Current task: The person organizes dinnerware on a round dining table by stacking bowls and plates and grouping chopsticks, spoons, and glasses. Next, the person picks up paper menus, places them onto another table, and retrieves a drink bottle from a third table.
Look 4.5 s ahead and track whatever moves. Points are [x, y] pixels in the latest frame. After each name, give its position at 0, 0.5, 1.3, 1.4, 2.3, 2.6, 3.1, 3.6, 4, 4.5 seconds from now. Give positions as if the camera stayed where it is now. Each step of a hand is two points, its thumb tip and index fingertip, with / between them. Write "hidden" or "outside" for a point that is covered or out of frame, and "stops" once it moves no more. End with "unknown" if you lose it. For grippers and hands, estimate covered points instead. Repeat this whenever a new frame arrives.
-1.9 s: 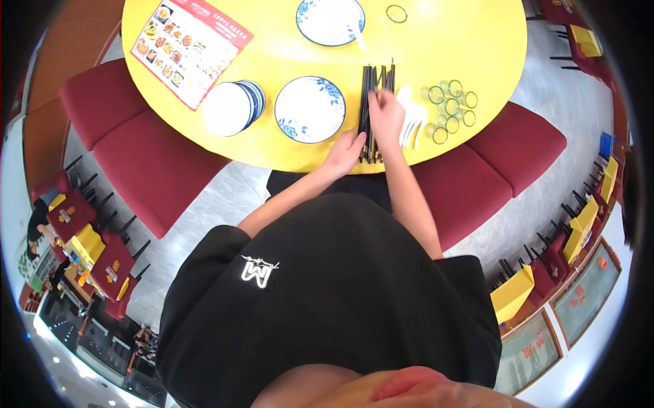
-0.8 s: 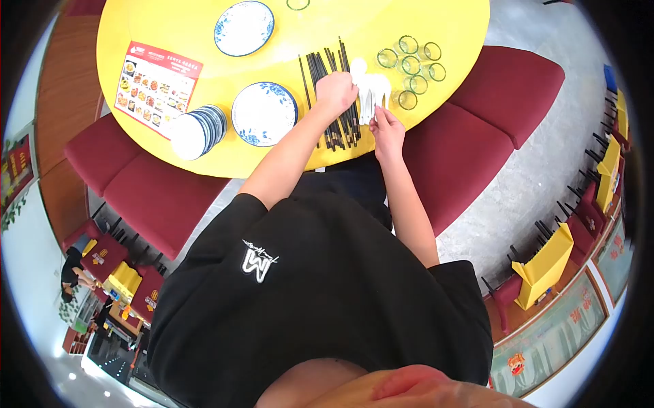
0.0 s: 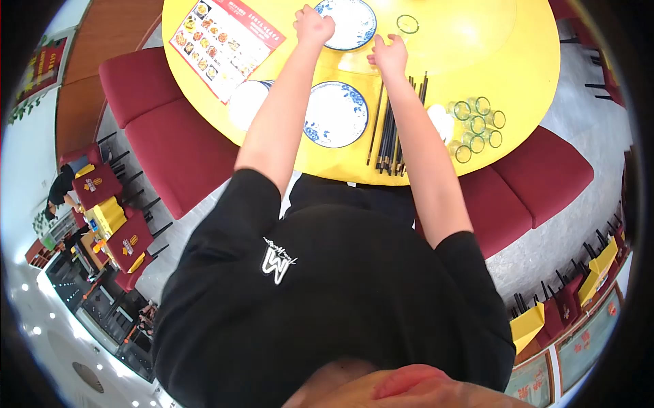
blue and white floral plate: [345, 23] [345, 85] [327, 116] stops
small green drinking glass: [406, 24] [406, 24] [406, 24] [406, 24] [490, 163] [487, 153] hidden hidden hidden hidden
left hand: [327, 18]/[312, 10] [314, 101]/[319, 83] [304, 146]/[302, 130] [299, 153]/[296, 135] [469, 204]/[468, 192] [397, 184]/[395, 177] [250, 225]/[258, 218] [194, 272]/[198, 266] [141, 224]/[144, 221] [114, 174]/[118, 174]
right hand: [377, 41]/[382, 39] [382, 93]/[380, 81] [393, 56]/[420, 40] [401, 29]/[429, 15] [483, 161]/[496, 161] [475, 164]/[495, 153] [350, 190]/[352, 177] [216, 118]/[216, 92] [194, 102]/[201, 78] [187, 84]/[200, 79]

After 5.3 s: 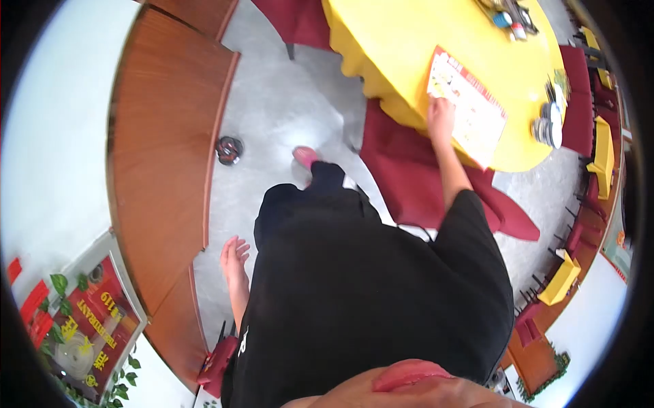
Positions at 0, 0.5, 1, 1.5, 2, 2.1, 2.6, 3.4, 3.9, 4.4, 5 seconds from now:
red-bordered paper menu: [466, 105] [267, 22] outside outside outside outside outside outside outside outside outside
left hand: [234, 239]/[237, 234] [202, 28]/[214, 23] outside outside outside outside outside outside unknown
right hand: [429, 105]/[430, 102] [187, 65]/[183, 54] outside outside outside outside unknown

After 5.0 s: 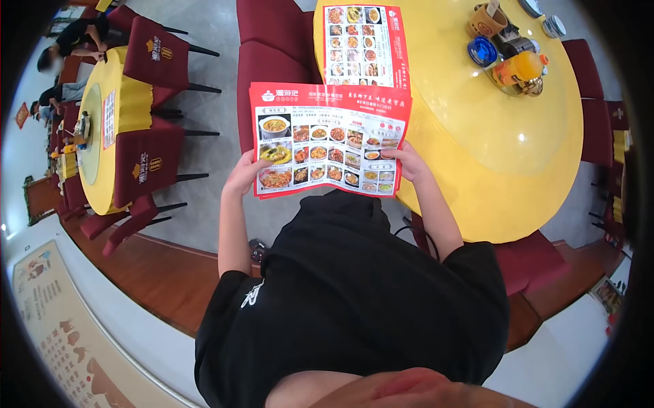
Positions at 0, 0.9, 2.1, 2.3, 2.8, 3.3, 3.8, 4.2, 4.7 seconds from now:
red-bordered paper menu: [327, 143] [234, 170] [161, 139] [171, 139] [184, 39] outside outside outside outside
red-bordered paper menu: [364, 46] [378, 43] [163, 130] [168, 125] [209, 7] outside outside outside outside
left hand: [270, 158]/[273, 150] [201, 207]/[205, 203] [130, 144]/[148, 137] [142, 140]/[154, 135] [176, 32]/[184, 33] outside outside outside outside
right hand: [382, 153]/[377, 140] [351, 69]/[355, 66] [159, 145]/[155, 150] [172, 124]/[167, 129] [205, 6]/[201, 3] outside outside outside unknown

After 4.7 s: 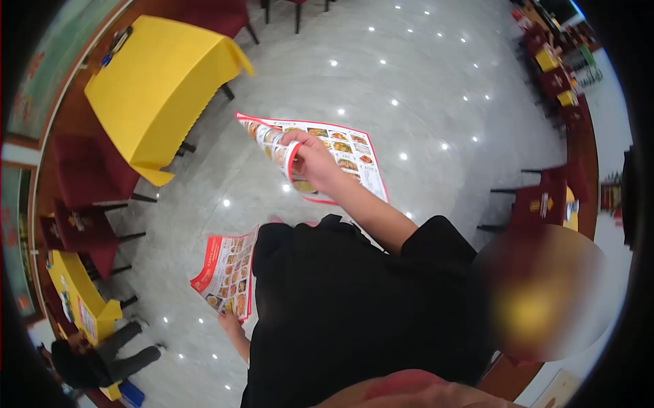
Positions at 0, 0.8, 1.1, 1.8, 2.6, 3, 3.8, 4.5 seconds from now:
red-bordered paper menu: [227, 273] [153, 121] [192, 110] [152, 98] hidden hidden hidden hidden
red-bordered paper menu: [327, 158] [243, 22] [202, 2] [166, 35] [186, 79] stops
left hand: [227, 306]/[225, 301] [128, 147]/[131, 146] [164, 131]/[165, 133] [160, 94]/[174, 86] [168, 109]/[168, 116] [168, 109]/[168, 116] [174, 115]/[162, 123] [216, 102]/[225, 106]
right hand: [291, 151]/[287, 145] [276, 39]/[272, 32] [208, 29]/[202, 24] [204, 11]/[193, 14] [242, 66]/[245, 73] [238, 64]/[246, 65] [226, 63]/[233, 55] [188, 80]/[188, 71]

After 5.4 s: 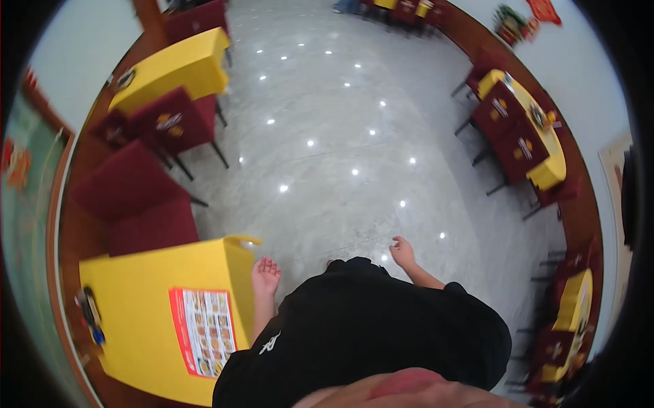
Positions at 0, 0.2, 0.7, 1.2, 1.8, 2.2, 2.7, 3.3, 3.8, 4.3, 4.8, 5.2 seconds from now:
left hand: [258, 263]/[263, 260] [270, 255]/[275, 255] [268, 204]/[269, 209] [369, 101]/[368, 106] [388, 94]/[385, 98] [399, 77]/[397, 81] [429, 52]/[428, 56] [446, 58]/[443, 61] [436, 64]/[434, 65] [472, 62]/[470, 64] [480, 67]/[478, 68] [471, 61]/[468, 62]
right hand: [388, 248]/[392, 239] [411, 252]/[413, 247] [439, 234]/[436, 236] [428, 246]/[429, 247] [476, 137]/[475, 140] [470, 125]/[470, 129] [470, 107]/[469, 110] [470, 106]/[468, 108] [479, 91]/[477, 92] [478, 86]/[476, 87] [498, 92]/[497, 94] [494, 92]/[492, 92]

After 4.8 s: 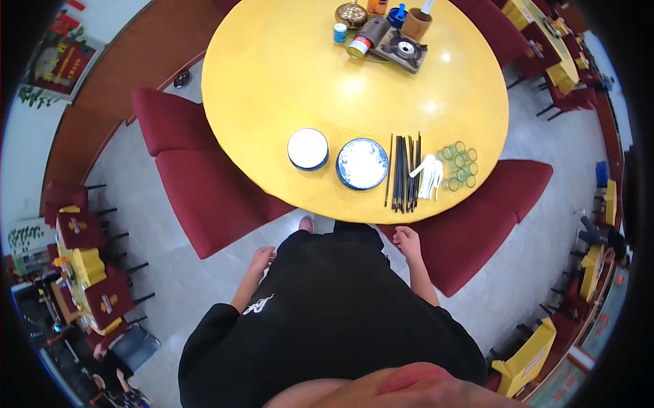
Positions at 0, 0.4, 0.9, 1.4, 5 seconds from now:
left hand: [272, 247]/[275, 250] [256, 269]/[260, 273] [254, 283]/[255, 283] [355, 290]/[350, 292] outside
right hand: [398, 232]/[394, 230] [373, 225]/[371, 227] [369, 347]/[367, 347] [392, 353]/[390, 353] outside

